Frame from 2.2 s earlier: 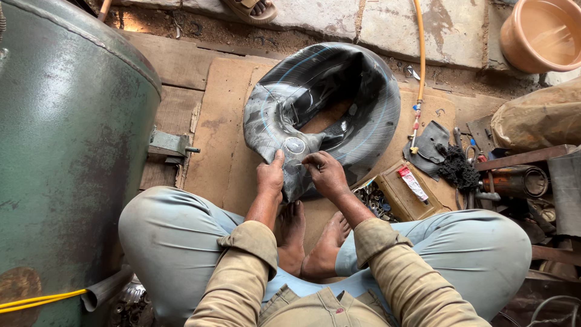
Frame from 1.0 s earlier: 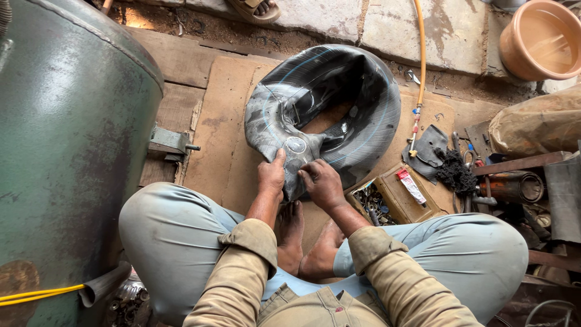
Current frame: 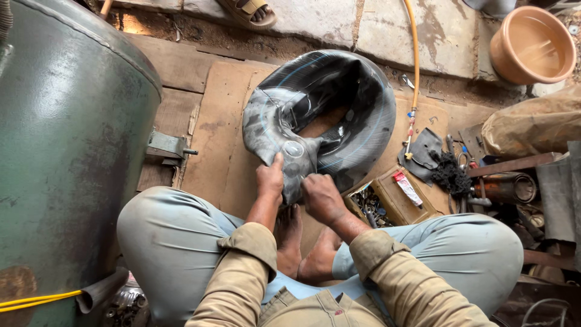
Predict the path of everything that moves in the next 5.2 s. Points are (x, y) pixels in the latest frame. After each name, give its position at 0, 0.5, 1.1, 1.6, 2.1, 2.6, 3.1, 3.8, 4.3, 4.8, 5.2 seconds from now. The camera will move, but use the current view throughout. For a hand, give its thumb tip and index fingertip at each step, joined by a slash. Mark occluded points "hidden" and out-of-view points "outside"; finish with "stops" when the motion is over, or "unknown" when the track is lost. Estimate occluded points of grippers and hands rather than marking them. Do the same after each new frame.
black rubber inner tube: (319, 123) (320, 121) (324, 121) (326, 120) (326, 121) (325, 121) (325, 120) (322, 121) (324, 122) (324, 120) (330, 121)
left hand: (280, 153)/(279, 159) (284, 154)/(285, 155) (288, 158)/(289, 156) (288, 159)/(289, 157) (289, 159)/(290, 157) (289, 159)/(289, 157) (288, 158)/(291, 161) (287, 159)/(288, 163) (289, 156)/(291, 158) (302, 179)/(298, 171) (303, 175)/(301, 164)
right hand: (304, 189)/(306, 189) (322, 166)/(328, 146) (303, 178)/(303, 180) (302, 180)/(303, 182) (303, 180)/(304, 182) (301, 180)/(301, 182) (299, 179)/(299, 180) (299, 177)/(298, 179) (301, 172)/(301, 179) (315, 164)/(312, 168) (307, 168)/(305, 172)

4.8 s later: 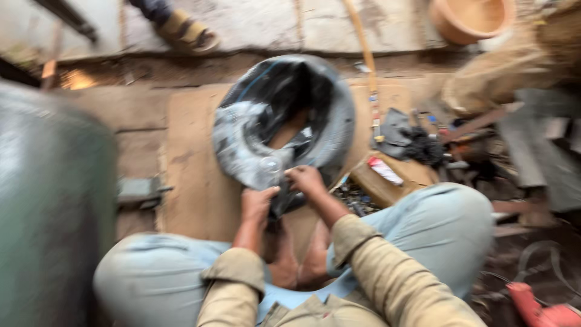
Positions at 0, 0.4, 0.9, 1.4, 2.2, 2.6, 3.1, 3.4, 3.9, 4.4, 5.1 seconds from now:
left hand: (278, 189)/(272, 182) (277, 185)/(273, 175) (263, 176)/(265, 173) (261, 175)/(263, 172) (260, 176)/(261, 172) stops
right hand: (287, 171)/(287, 175) (281, 177)/(281, 180) (314, 129)/(315, 131) (419, 91)/(417, 91) (284, 181)/(282, 180) (284, 186)/(282, 185) (285, 188)/(283, 186) (288, 183)/(285, 180) (280, 181)/(275, 177) (367, 98)/(358, 102) (286, 176)/(285, 168)

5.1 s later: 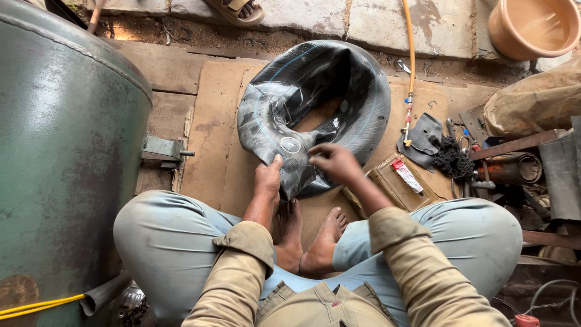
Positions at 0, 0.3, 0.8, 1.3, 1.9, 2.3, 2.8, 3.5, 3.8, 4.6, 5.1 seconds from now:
black rubber inner tube: (314, 114) (312, 115) (311, 114) (311, 115) (312, 115) (312, 112) (312, 117) (312, 116) (319, 122) (358, 128) (343, 118)
thin needle with thread: (295, 166) (295, 167) hidden hidden hidden hidden hidden hidden (321, 173) (362, 223) (333, 180)
left hand: (279, 156)/(281, 156) (280, 156)/(282, 154) (279, 156)/(281, 157) (280, 156)/(282, 157) (282, 157)/(284, 158) (280, 157)/(283, 158) (279, 158)/(281, 159) (277, 157)/(281, 158) (273, 165)/(282, 162) (285, 197)/(305, 194) (278, 169)/(292, 167)
right hand: (309, 161)/(309, 153) (298, 168)/(301, 165) (299, 178)/(300, 173) (301, 182)/(301, 186) (301, 148)/(302, 153) (310, 153)/(311, 158) (303, 174)/(303, 172) (321, 154)/(321, 159) (326, 165)/(326, 170) (391, 224)/(390, 232) (340, 181)/(340, 188)

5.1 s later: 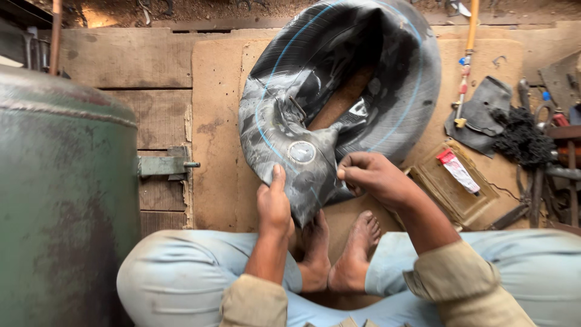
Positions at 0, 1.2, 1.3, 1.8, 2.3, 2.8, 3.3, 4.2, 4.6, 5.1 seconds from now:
black rubber inner tube: (338, 106) (320, 106) (321, 104) (320, 103) (316, 104) (312, 104) stops
thin needle with thread: (332, 173) hidden hidden hidden hidden (309, 164) (296, 167) (305, 172) (303, 163) (300, 168)
left hand: (276, 167)/(290, 163) (284, 155)/(281, 163) (284, 153)/(282, 162) (279, 149)/(279, 160) stops
right hand: (339, 174)/(341, 180) (325, 148)/(320, 146) (324, 150)/(320, 147) (404, 86)/(400, 83) (340, 139)/(331, 135) (318, 164)/(313, 162) (300, 167)/(301, 166) (310, 171)/(309, 169) (309, 164)/(308, 162) (306, 168)/(302, 167)

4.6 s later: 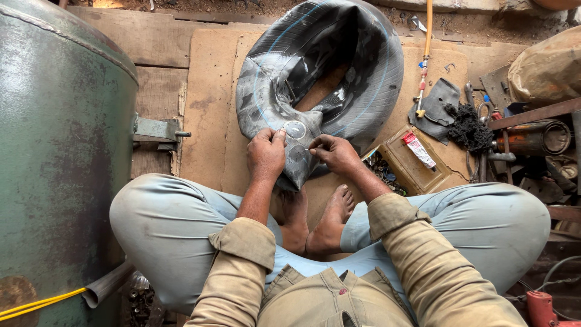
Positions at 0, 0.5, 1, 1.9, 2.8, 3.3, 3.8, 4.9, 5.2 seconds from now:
left hand: (283, 130)/(281, 142) (282, 130)/(281, 142) (281, 130)/(280, 142) (280, 130)/(279, 140) (274, 142)/(271, 144) (275, 145)/(272, 145) (285, 124)/(286, 134) (288, 129)/(289, 139) (281, 125)/(284, 133)

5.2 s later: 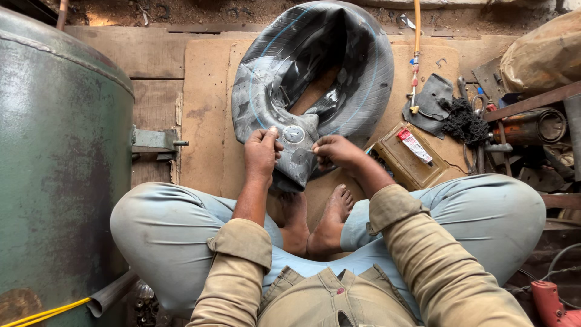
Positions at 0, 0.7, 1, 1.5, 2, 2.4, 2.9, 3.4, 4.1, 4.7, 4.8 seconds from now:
left hand: (274, 129)/(277, 137) (297, 137)/(291, 138) (300, 134)/(296, 138) (308, 128)/(310, 128) (293, 161)/(284, 159) (296, 166)/(284, 158) (286, 161)/(277, 148) (288, 161)/(279, 149) (290, 162)/(279, 152) stops
right hand: (316, 150)/(313, 151) (477, 52)/(473, 42) (429, 76)/(431, 58) (305, 149)/(307, 144) (308, 140)/(308, 140) (318, 139)/(319, 140) (322, 129)/(316, 127) (307, 145)/(302, 137) (295, 151)/(297, 148) (290, 148)/(301, 152) (291, 145)/(301, 150)

